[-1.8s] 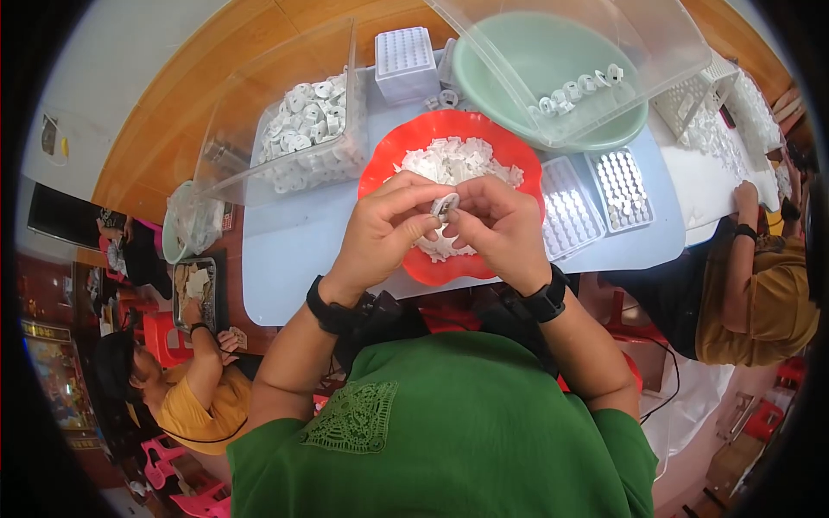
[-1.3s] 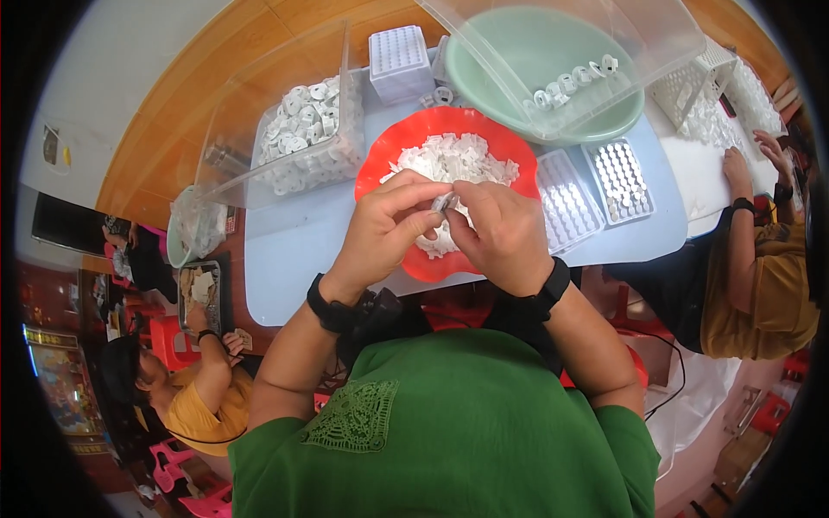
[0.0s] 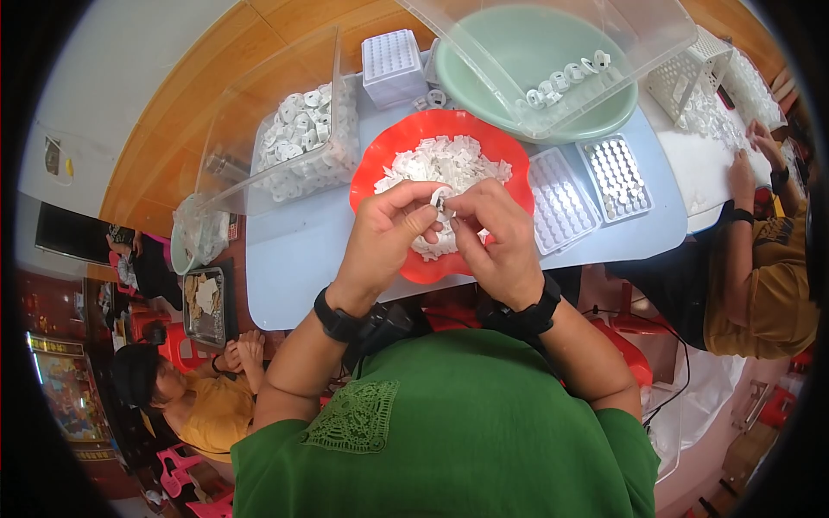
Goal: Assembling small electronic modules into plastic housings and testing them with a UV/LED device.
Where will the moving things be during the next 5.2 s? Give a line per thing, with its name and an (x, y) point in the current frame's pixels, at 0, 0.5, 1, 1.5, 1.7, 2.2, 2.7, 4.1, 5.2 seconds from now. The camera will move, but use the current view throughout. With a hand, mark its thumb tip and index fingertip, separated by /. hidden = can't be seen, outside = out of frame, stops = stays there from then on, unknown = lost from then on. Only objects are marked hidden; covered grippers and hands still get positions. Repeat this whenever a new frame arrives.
round white plastic housing: (442, 199) (446, 211) (437, 196) (441, 197) (445, 202) (451, 204) (442, 196) (438, 198) (437, 99)
left hand: (434, 208)/(446, 188) (440, 227)/(455, 203) (429, 211)/(442, 189) (428, 215)/(441, 189) (433, 218)/(445, 195) (433, 215)/(447, 195) (420, 206)/(433, 183) (418, 206)/(429, 176) (371, 206)/(382, 183)
right hand: (460, 223)/(454, 206) (471, 226)/(467, 220) (461, 219)/(459, 212) (448, 210)/(454, 204) (453, 216)/(460, 211) (455, 217)/(463, 216) (466, 214)/(469, 209) (455, 211)/(458, 200) (414, 111)/(419, 85)

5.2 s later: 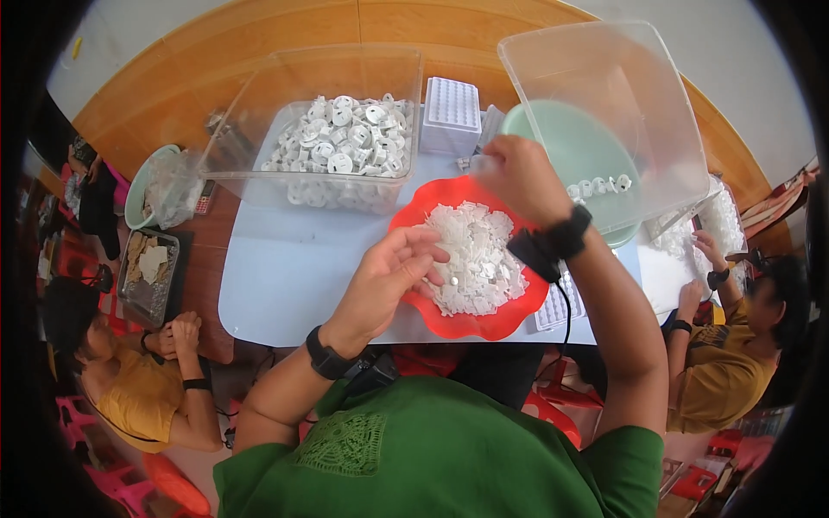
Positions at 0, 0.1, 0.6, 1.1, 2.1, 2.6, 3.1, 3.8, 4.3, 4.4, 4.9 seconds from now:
round white plastic housing: (566, 197) (566, 197) (566, 197) (566, 197) hidden hidden hidden (511, 281) (469, 320) (465, 319) (456, 329)
left hand: (427, 255)/(437, 235) (425, 262)/(437, 245) (402, 270)/(416, 261) (414, 277)/(422, 268) (419, 291)/(428, 284) (420, 292)/(430, 285) unknown
right hand: (481, 177)/(491, 154) (487, 160)/(498, 140) (612, 304)/(615, 298) (606, 299)/(606, 297) (584, 216)/(575, 204) (584, 215)/(577, 202) (587, 219)/(587, 209) (543, 261)/(520, 262) (494, 299)/(472, 303) (492, 304)/(471, 303) (466, 324)/(460, 316)

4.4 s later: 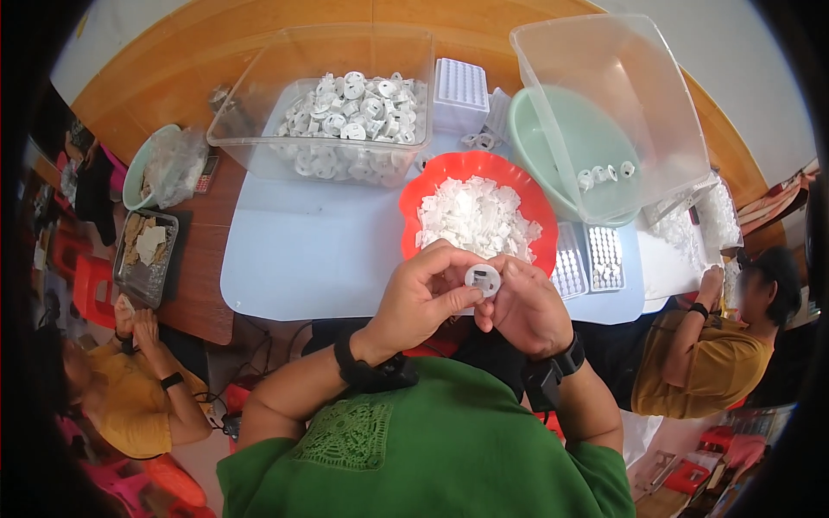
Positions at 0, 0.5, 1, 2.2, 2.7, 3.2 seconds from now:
round white plastic housing: (482, 281) (469, 297) (419, 271) (416, 265) (440, 268) (464, 279)
left hand: (480, 296)/(488, 269) (455, 293)/(462, 286) (410, 273)/(426, 253) (399, 264)/(419, 250) (423, 264)/(443, 253) (452, 279)/(468, 266)
right hand: (504, 271)/(483, 271) (478, 293)/(472, 285) (491, 248)/(490, 243) (485, 257)/(484, 257) (492, 266)/(492, 260) (477, 283)/(480, 281)

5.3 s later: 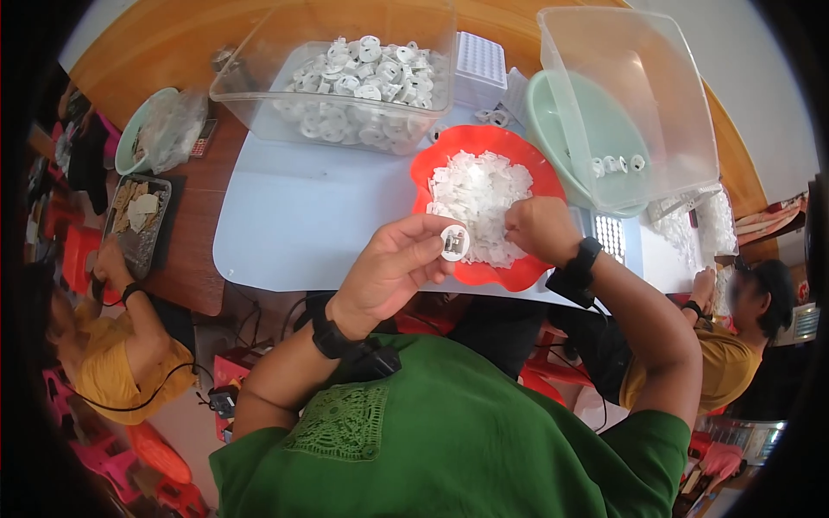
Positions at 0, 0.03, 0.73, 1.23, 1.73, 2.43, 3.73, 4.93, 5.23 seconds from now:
round white plastic housing: (453, 242) (454, 242) (453, 240) (452, 238) (456, 237) (494, 257) (494, 263) (504, 284) (503, 283)
left hand: (437, 239)/(455, 225) (437, 239)/(456, 225) (435, 239)/(455, 223) (434, 235)/(455, 221) (436, 234)/(460, 221) (481, 258)/(496, 241) (485, 266)/(498, 253) (503, 303)/(511, 277) (500, 301)/(508, 273)
right hand: (514, 231)/(518, 229) (514, 231)/(519, 230) (520, 230)/(517, 232) (522, 234)/(525, 235) (521, 235)/(525, 235) (514, 265)/(519, 261) (508, 273)/(513, 264) (509, 298)/(517, 290) (513, 293)/(521, 284)

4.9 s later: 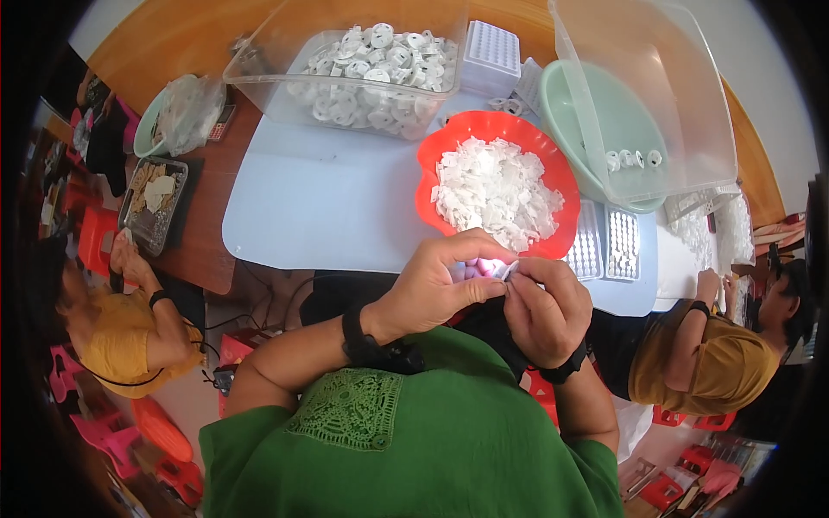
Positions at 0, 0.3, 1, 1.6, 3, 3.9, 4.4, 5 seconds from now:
round white plastic housing: (506, 269) (505, 268) (496, 270) (505, 264) (453, 213) (505, 235) (502, 238) (501, 243)
small white plastic cover: hidden hidden hidden hidden hidden (538, 237) (540, 237) (522, 245)
left hand: (504, 289)/(514, 263) (500, 286)/(511, 259) (490, 269)/(504, 256) (501, 274)/(514, 249) (430, 210)/(455, 195) (485, 228)/(509, 222) stops
right hand: (512, 285)/(519, 276) (516, 279)/(523, 270) (492, 285)/(507, 272) (496, 284)/(510, 275) (528, 208)/(528, 207) (547, 248)/(550, 230) (549, 247)/(553, 234) (534, 253)/(536, 247)

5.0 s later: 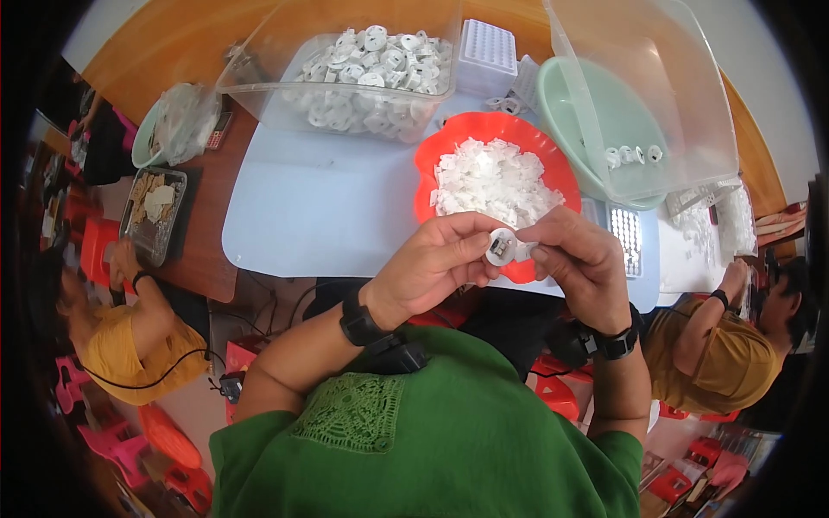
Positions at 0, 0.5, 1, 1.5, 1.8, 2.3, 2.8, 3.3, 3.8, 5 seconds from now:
round white plastic housing: (501, 246) (499, 249) (502, 252) (505, 257) (509, 253) (501, 258) (497, 268) (501, 242) hidden hidden
round white plastic housing: (654, 153) (654, 153) (654, 153) (654, 153) (654, 153) (654, 153) (654, 153) (654, 153) (654, 153) (638, 124)
small white plastic cover: (522, 249) (505, 249) (507, 252) (507, 254) (512, 252) (503, 256) (499, 265) (503, 240) hidden hidden
left hand: (484, 236)/(507, 230) (483, 236)/(507, 231) (485, 239)/(509, 233) (491, 248)/(513, 239) (494, 248)/(515, 236) (495, 259)/(514, 238) (490, 264)/(509, 246) (485, 234)/(500, 213) (356, 15)/(364, 18) (433, 214)/(450, 201)
right hand: (534, 256)/(536, 250) (520, 256)/(523, 246) (522, 258)/(524, 250) (523, 255)/(522, 247) (519, 255)/(529, 243) (506, 263)/(517, 252) (502, 270)/(513, 264) (521, 248)/(518, 241) (641, 254)/(640, 251) (647, 138)/(642, 128)

